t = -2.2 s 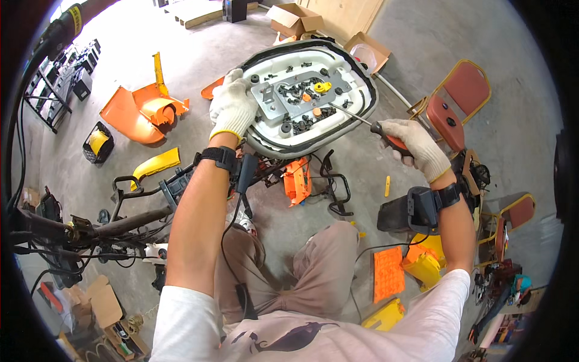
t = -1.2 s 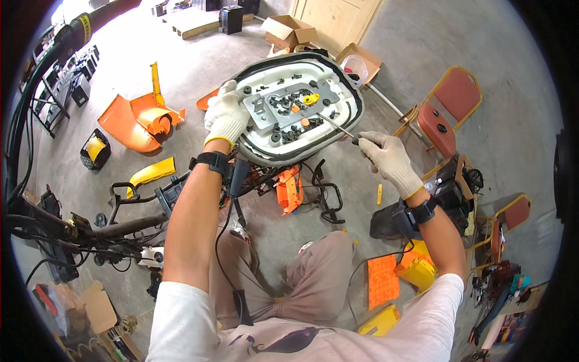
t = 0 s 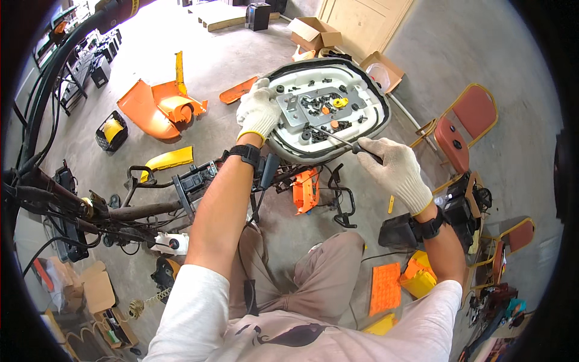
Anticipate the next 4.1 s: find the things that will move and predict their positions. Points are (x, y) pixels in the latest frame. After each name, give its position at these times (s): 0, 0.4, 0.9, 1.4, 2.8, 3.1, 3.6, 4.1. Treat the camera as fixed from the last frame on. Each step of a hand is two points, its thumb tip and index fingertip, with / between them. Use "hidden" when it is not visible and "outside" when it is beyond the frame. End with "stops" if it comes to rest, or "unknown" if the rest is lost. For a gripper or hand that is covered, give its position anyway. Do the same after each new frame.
screwdriver with black and orange handle: (351, 146) (353, 148) (356, 149) (341, 159) (320, 161) stops
right hand: (365, 158)/(366, 144) (368, 154)/(364, 146) (371, 156)/(368, 145) (355, 163)/(349, 161) (326, 169)/(320, 173) (327, 169)/(318, 174) (322, 167)/(315, 173) (320, 175)/(321, 175)

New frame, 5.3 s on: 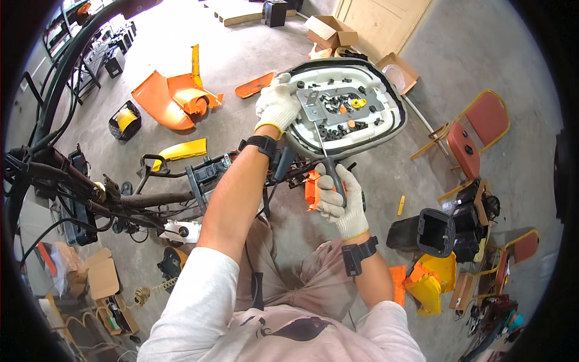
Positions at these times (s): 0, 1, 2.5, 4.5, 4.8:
screwdriver with black and orange handle: (327, 158) (324, 144) (327, 143) (324, 150) (322, 144)
right hand: (343, 164)/(322, 168) (336, 146)/(320, 155) (335, 165)/(337, 140) (327, 144)/(318, 140) (320, 136)/(315, 144)

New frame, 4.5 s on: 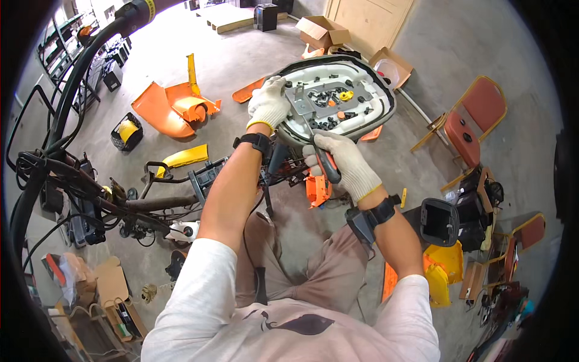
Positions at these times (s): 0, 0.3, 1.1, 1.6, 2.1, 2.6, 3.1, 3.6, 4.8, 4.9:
screwdriver with black and orange handle: (315, 143) (313, 138) (313, 135) (312, 133) (312, 134) (313, 132) (306, 134) (309, 127) (311, 121) (311, 121)
right hand: (317, 137)/(310, 134) (310, 130)/(306, 138) (309, 127)/(304, 135) (308, 125)/(302, 137) (307, 124)/(302, 137) (308, 123)/(305, 135) (303, 123)/(299, 135) (299, 118)/(299, 128) (305, 102)/(297, 113) (304, 102)/(296, 113)

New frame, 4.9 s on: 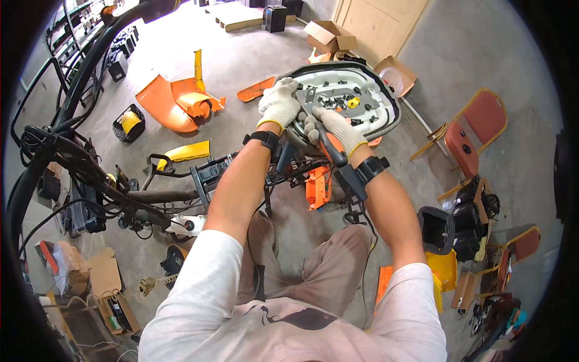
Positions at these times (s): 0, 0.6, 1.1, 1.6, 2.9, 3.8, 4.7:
scooter seat with white plastic base and metal bracket: (337, 105) (336, 107) (334, 108) (340, 116) (382, 246) stops
screwdriver with black and orange handle: (318, 124) (316, 133) (363, 231) (354, 279) (369, 292) (365, 289) (370, 290)
left hand: (290, 95)/(295, 83) (291, 94)/(297, 83) (287, 92)/(288, 102) (285, 125)/(290, 127) (338, 250)/(339, 237) (345, 253)/(344, 235) (347, 256)/(349, 238)
right hand: (313, 105)/(305, 115) (314, 109)/(304, 117) (379, 200)/(370, 196) (369, 257)/(361, 250) (367, 298)/(364, 295) (367, 280)/(355, 285) (367, 292)/(360, 272)

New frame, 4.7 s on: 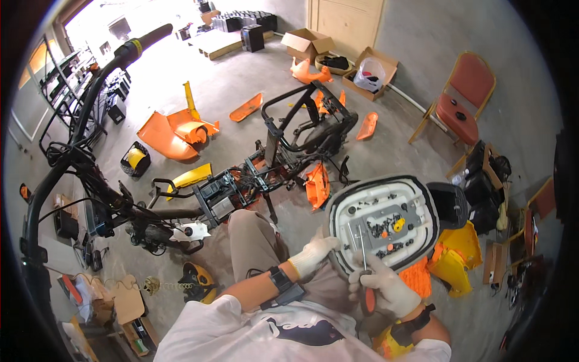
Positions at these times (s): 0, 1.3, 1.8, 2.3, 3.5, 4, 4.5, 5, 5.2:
scooter seat with white plastic base and metal bracket: (381, 226) (381, 227) (380, 229) (379, 227) (380, 228) (380, 229) (381, 225) (306, 148) (282, 132)
screwdriver with black and orange handle: (366, 273) (369, 277) (368, 276) (361, 276) (360, 273) (364, 272) (447, 208) (435, 212) (421, 190)
left hand: (341, 244)/(342, 227) (331, 247)/(323, 230) (335, 245)/(326, 221) (333, 245)/(317, 222) (339, 243)/(329, 220) (340, 240)/(323, 217) (332, 237)/(328, 215) (261, 180)/(263, 177) (241, 159)/(243, 157)
right hand: (362, 276)/(355, 257) (375, 280)/(369, 281) (370, 269)/(358, 283) (367, 272)/(360, 276) (360, 273)/(354, 272) (362, 287)/(366, 265) (448, 224)/(448, 207) (444, 233)/(445, 221) (444, 206)/(448, 195)

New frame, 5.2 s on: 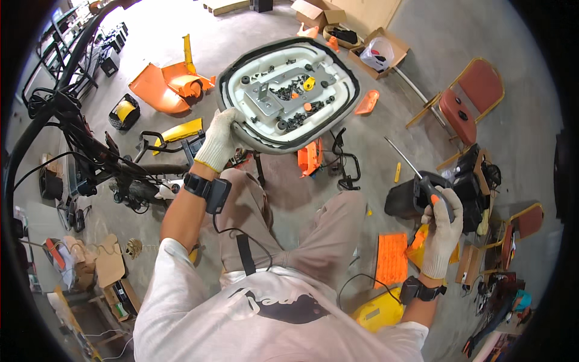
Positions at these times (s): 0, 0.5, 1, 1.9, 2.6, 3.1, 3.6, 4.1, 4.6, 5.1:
screwdriver with black and orange handle: (422, 178) (371, 87) (357, 129) (348, 127) (346, 121) (360, 114) (355, 115) (355, 114) (354, 116) (375, 119)
left hand: (241, 116)/(242, 114) (243, 98)/(240, 100) (240, 97)/(243, 100) (235, 96)/(240, 103) (235, 84)/(238, 89) (235, 79)/(224, 76) (254, 47)/(243, 50) (254, 50)/(243, 56) (253, 50)/(243, 56) (251, 52)/(243, 64)
right hand: (442, 199)/(446, 190) (416, 78)/(414, 77) (381, 140)/(384, 139) (350, 135)/(356, 138) (351, 131)/(355, 126) (365, 122)/(370, 117) (360, 121)/(364, 123) (358, 121)/(359, 123) (357, 120)/(359, 122) (377, 129)/(379, 129)

